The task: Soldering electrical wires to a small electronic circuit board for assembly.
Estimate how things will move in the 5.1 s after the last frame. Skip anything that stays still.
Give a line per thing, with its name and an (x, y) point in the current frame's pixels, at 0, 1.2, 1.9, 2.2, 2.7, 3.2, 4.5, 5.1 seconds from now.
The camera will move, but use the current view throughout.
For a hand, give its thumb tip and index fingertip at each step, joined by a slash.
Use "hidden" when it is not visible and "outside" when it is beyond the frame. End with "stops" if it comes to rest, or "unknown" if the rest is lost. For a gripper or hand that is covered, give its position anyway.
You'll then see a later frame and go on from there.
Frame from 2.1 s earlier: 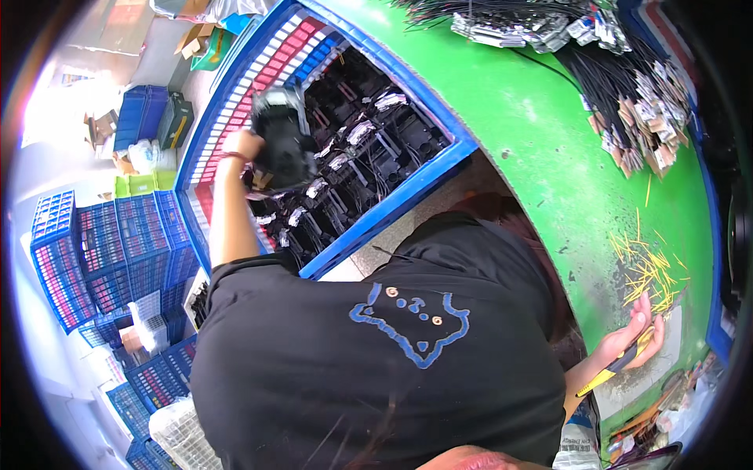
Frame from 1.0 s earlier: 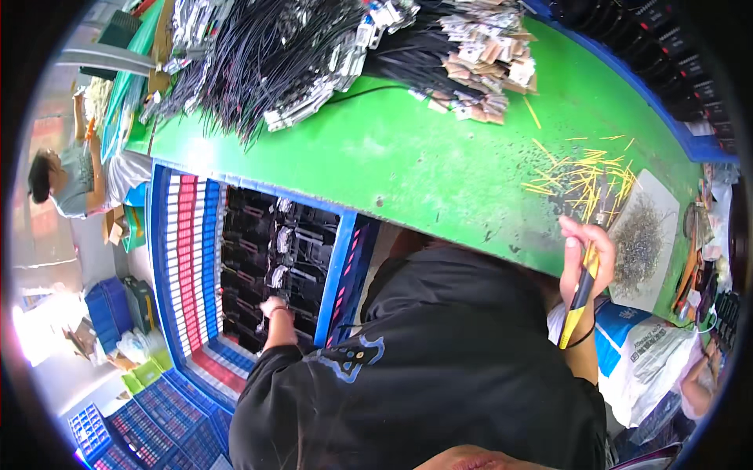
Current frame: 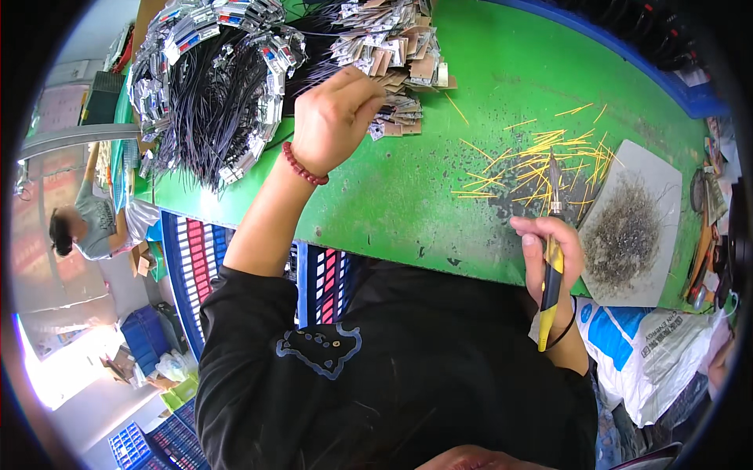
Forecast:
yellow and black soldering iron: (553, 268) (540, 263) (528, 256) (548, 267) (608, 310) (658, 318) (587, 303) (569, 298)
small square circuit board with black wire: hidden (487, 240) (503, 228) (505, 223) stops
left hand: (379, 100)/(379, 94) (456, 244)/(463, 242) (417, 214)/(419, 209) (463, 207)/(461, 204) (476, 202)/(473, 201) (496, 239)/(504, 236) (474, 232)/(474, 230) (483, 231)/(484, 232)
right hand: (526, 236)/(536, 219) (492, 242)/(512, 210) (508, 230)/(519, 211) (523, 234)/(538, 216) (604, 288)/(614, 256) (660, 283)/(664, 280) (583, 290)/(587, 274) (547, 286)/(558, 270)

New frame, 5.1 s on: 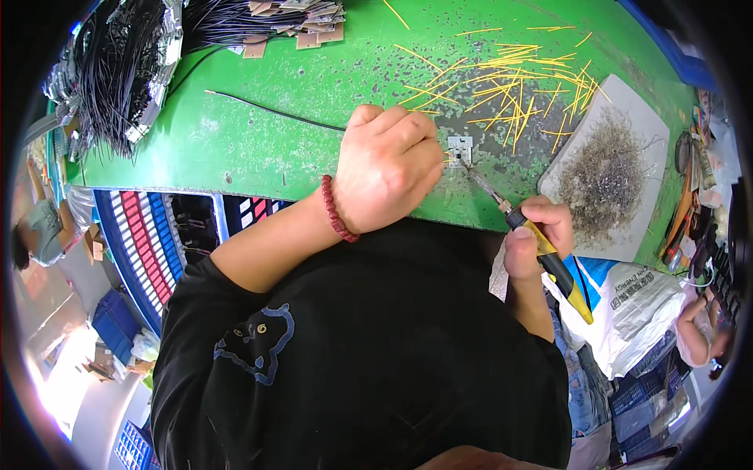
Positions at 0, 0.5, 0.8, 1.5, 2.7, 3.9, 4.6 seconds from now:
yellow and black soldering iron: (542, 248) (542, 247) (546, 249) (545, 244) (538, 248) (535, 220) (709, 295)
left hand: (431, 161)/(432, 162) (432, 161)/(431, 162) (431, 153)/(430, 151) (435, 172)/(435, 166) (438, 163)/(432, 168) (105, 170)/(105, 157) unknown
right hand: (515, 232)/(528, 212) (515, 237)/(528, 211) (525, 239)/(537, 214) (526, 236)/(538, 212) (509, 234)/(526, 210) (514, 176)/(525, 148) unknown

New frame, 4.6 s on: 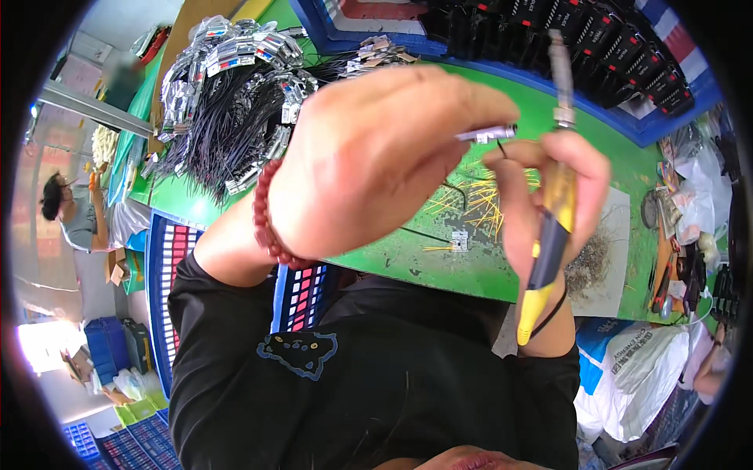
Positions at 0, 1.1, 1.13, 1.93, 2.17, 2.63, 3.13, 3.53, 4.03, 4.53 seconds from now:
yellow and black soldering iron: (554, 217) (490, 260) (487, 262) (499, 266) (510, 273) (510, 276) (508, 278) (535, 281) (617, 325) (630, 310)
oblong silver module with black wires: (485, 134) (313, 196) (312, 197) (318, 198) (315, 198) (320, 198) (320, 199) (317, 201) (340, 197) (343, 198)
left hand: (453, 132)/(500, 112) (307, 181)/(303, 163) (306, 181)/(302, 163) (457, 253)/(461, 246) (450, 251)/(453, 246) (459, 248)/(459, 244) (458, 250)/(458, 246) (455, 250)/(458, 245) (449, 248)/(455, 244) (445, 244)/(452, 241)
right hand: (490, 162)/(538, 132) (471, 236)/(470, 223) (467, 238)/(468, 224) (476, 242)/(484, 224) (483, 252)/(501, 232) (479, 256)/(501, 239) (477, 255)/(496, 237) (526, 264)/(529, 238) (614, 296)/(619, 293) (626, 281)/(629, 280)

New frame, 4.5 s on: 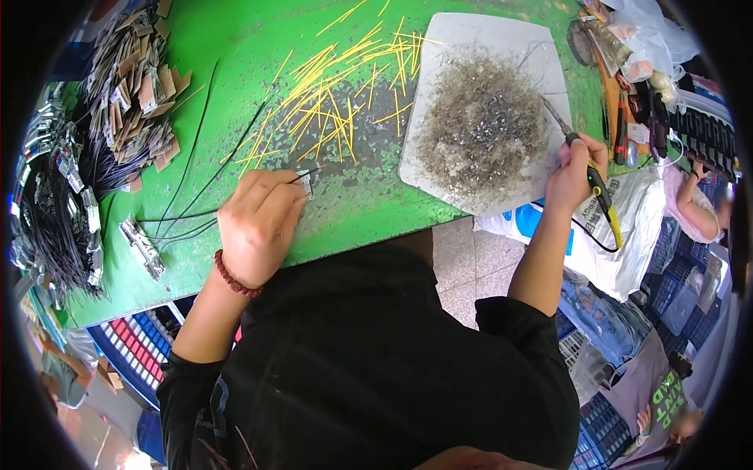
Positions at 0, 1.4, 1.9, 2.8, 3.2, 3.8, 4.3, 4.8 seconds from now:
yellow and black soldering iron: (593, 176) (587, 185) (564, 64) (607, 171) (578, 149) (461, 100) (409, 86) (555, 124)
thin silver solder wire: (528, 59) (527, 145) (532, 50) (523, 110) (516, 127) hidden hidden (476, 130)
right hand: (577, 139)/(581, 137) (568, 148)/(569, 133) (563, 53)/(556, 34) (588, 145)/(591, 128) (565, 135)/(561, 114) (422, 95)/(431, 63) (422, 74)/(405, 56) (500, 125)/(510, 94)

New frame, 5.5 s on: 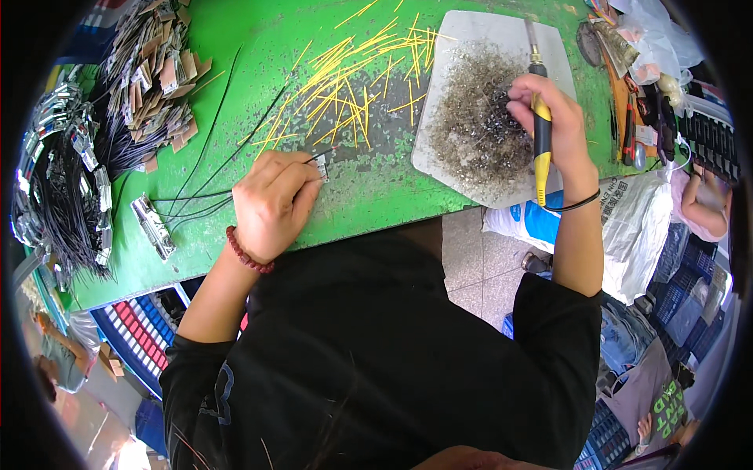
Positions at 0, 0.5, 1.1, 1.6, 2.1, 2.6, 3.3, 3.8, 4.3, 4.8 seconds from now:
yellow and black soldering iron: (541, 117) (554, 223) (554, 217) (445, 221) (434, 218) (435, 217) (439, 217) (432, 214) (432, 213) (444, 198)
right hand: (514, 102)/(516, 79) (542, 199)/(540, 179) (540, 200)/(544, 182) (419, 218)/(432, 191) (406, 216)/(419, 192) (410, 220)/(424, 191) (412, 215)/(424, 185) (402, 214)/(416, 185) (408, 210)/(419, 185) (404, 158)/(414, 121)

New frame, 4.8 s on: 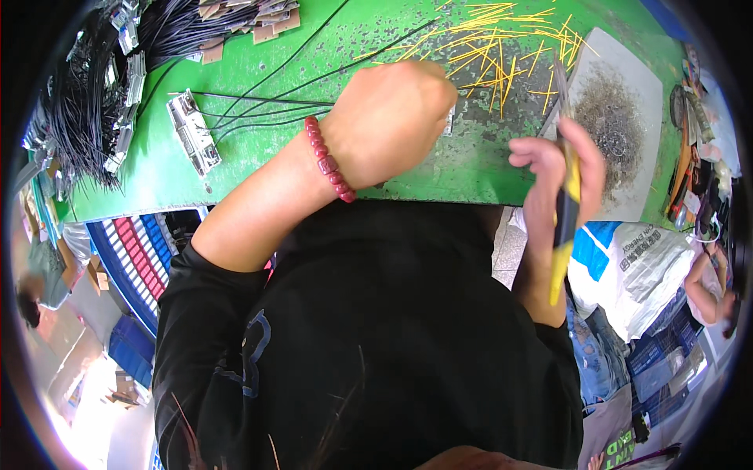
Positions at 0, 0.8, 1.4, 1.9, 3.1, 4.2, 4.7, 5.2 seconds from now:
yellow and black soldering iron: (567, 200) (507, 162) (513, 163) (544, 180) (543, 206) (535, 203) (539, 204) (544, 200)
right hand: (542, 146)/(561, 116) (470, 120)/(490, 95) (469, 119)/(492, 90) (514, 133)/(531, 96) (516, 193)/(531, 170) (505, 187)/(521, 167) (517, 191)/(532, 168) (519, 185)/(538, 153)

